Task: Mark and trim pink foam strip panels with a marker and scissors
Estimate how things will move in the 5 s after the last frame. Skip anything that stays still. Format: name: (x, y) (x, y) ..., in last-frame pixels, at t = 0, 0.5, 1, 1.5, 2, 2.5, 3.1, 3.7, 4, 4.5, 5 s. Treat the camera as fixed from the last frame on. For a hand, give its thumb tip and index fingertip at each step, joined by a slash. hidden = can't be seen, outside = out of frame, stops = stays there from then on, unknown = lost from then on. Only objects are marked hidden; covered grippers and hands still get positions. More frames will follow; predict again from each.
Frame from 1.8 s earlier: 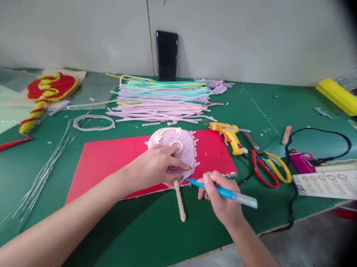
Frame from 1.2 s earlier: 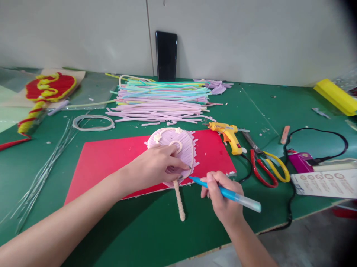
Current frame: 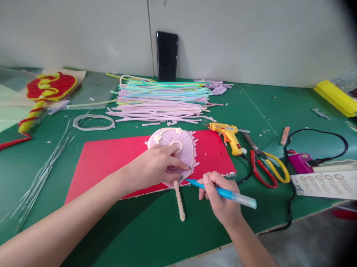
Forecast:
blue pen-style craft knife: (222, 192) (227, 190) (234, 185) (230, 168) (226, 172) (223, 174) (224, 176) (227, 171) (228, 170) (224, 170) (223, 170)
right hand: (203, 177)/(201, 192) (210, 173)/(205, 186) (218, 166)/(215, 182) (213, 154)/(214, 172) (210, 157)/(212, 173) (207, 160)/(211, 178) (207, 161)/(210, 178) (210, 157)/(209, 172) (212, 155)/(209, 168) (209, 156)/(208, 171) (209, 157)/(208, 172)

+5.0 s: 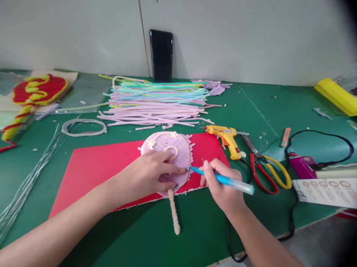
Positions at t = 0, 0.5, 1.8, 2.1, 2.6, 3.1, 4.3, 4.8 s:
blue pen-style craft knife: (221, 179) (224, 184) (222, 188) (227, 183) (221, 176) (220, 177) (229, 174) (226, 153)
left hand: (174, 182)/(185, 175) (174, 182)/(185, 175) (174, 183)/(185, 175) (174, 183)/(186, 175) (173, 181)/(185, 169) (173, 182)/(185, 171) (174, 181)/(186, 172) (174, 168)/(185, 159)
right hand: (205, 164)/(205, 180) (205, 169)/(206, 187) (201, 174)/(207, 195) (207, 168)/(207, 186) (206, 160)/(205, 176) (204, 162)/(206, 179) (216, 158)/(213, 171) (211, 139)/(214, 157)

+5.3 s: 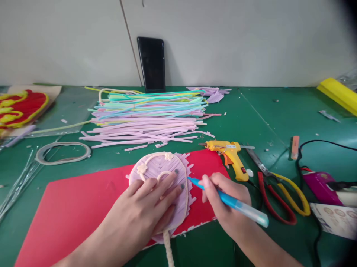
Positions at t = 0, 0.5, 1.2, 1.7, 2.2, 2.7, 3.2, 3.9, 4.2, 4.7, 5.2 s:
blue pen-style craft knife: (226, 200) (222, 202) (227, 207) (223, 199) (230, 210) (230, 215) (237, 197) (221, 180) (216, 177) (221, 176) (217, 177)
right hand: (205, 180)/(209, 199) (201, 182)/(208, 202) (203, 183)/(211, 205) (203, 180)/(207, 199) (204, 187)/(216, 213) (203, 193)/(218, 219) (214, 178)/(214, 194) (202, 163)/(205, 179) stops

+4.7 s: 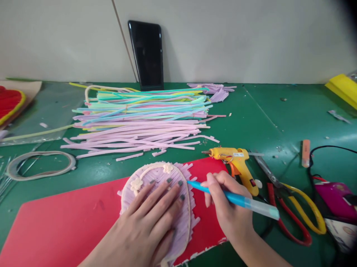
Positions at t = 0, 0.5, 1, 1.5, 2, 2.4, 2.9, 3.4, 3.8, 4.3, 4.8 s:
blue pen-style craft knife: (231, 198) (227, 199) (230, 204) (231, 210) (238, 210) (237, 212) (239, 220) (246, 200) (234, 193) (222, 186) (226, 188)
right hand: (208, 177)/(210, 198) (205, 178)/(208, 200) (205, 180)/(207, 201) (207, 186)/(210, 211) (209, 188)/(211, 216) (209, 186)/(213, 212) (209, 192)/(210, 218) (228, 176)/(215, 185) (207, 167)/(200, 180) (195, 171)/(203, 185) (196, 171)/(203, 187)

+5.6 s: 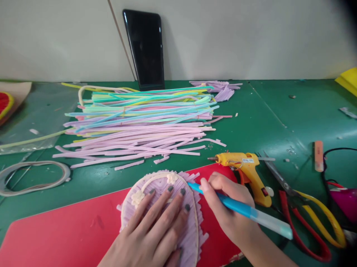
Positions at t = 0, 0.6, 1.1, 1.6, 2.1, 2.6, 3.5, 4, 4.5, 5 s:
blue pen-style craft knife: (238, 207) (250, 211) (234, 205) (230, 202) (237, 204) (287, 213) (259, 209) (228, 195) (239, 199) (296, 201)
lilac round craft fan with cream handle: (160, 225) (160, 225) (161, 230) (162, 234) (162, 241) (162, 247) (163, 237) (163, 231) (163, 232) (163, 235)
left hand: (177, 242)/(186, 214) (177, 241)/(186, 215) (156, 241)/(177, 213) (132, 197)/(143, 178) (134, 197)/(140, 179) (143, 227)/(159, 196) (170, 251)/(192, 215) (176, 254)/(193, 217) (178, 257)/(193, 217) (173, 252)/(194, 218)
right hand: (204, 185)/(213, 204) (211, 185)/(220, 210) (205, 180)/(201, 171) (205, 177)/(200, 170) (209, 178)/(203, 173) (264, 173)/(252, 162) (224, 182)/(216, 181) (199, 186)/(201, 194) (206, 184)/(212, 201) (261, 167)/(255, 154)

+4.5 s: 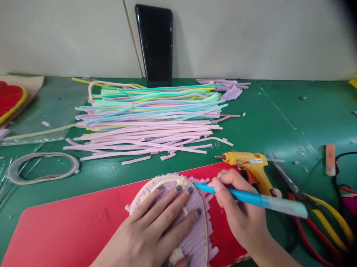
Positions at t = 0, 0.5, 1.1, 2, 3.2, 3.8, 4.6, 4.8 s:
blue pen-style craft knife: (248, 198) (312, 202) (281, 211) (248, 204) (270, 213) (262, 218) (257, 220) (263, 219)
yellow hot glue gun: (255, 167) (255, 167) (263, 166) stops
left hand: (183, 253)/(199, 214) (179, 248)/(200, 215) stops
right hand: (214, 182)/(219, 199) (273, 166)/(266, 153) (232, 181)/(222, 188) (210, 185)/(218, 203) (223, 192)/(237, 223) (219, 199)/(243, 230) (217, 199)/(244, 229) (219, 195)/(238, 226)

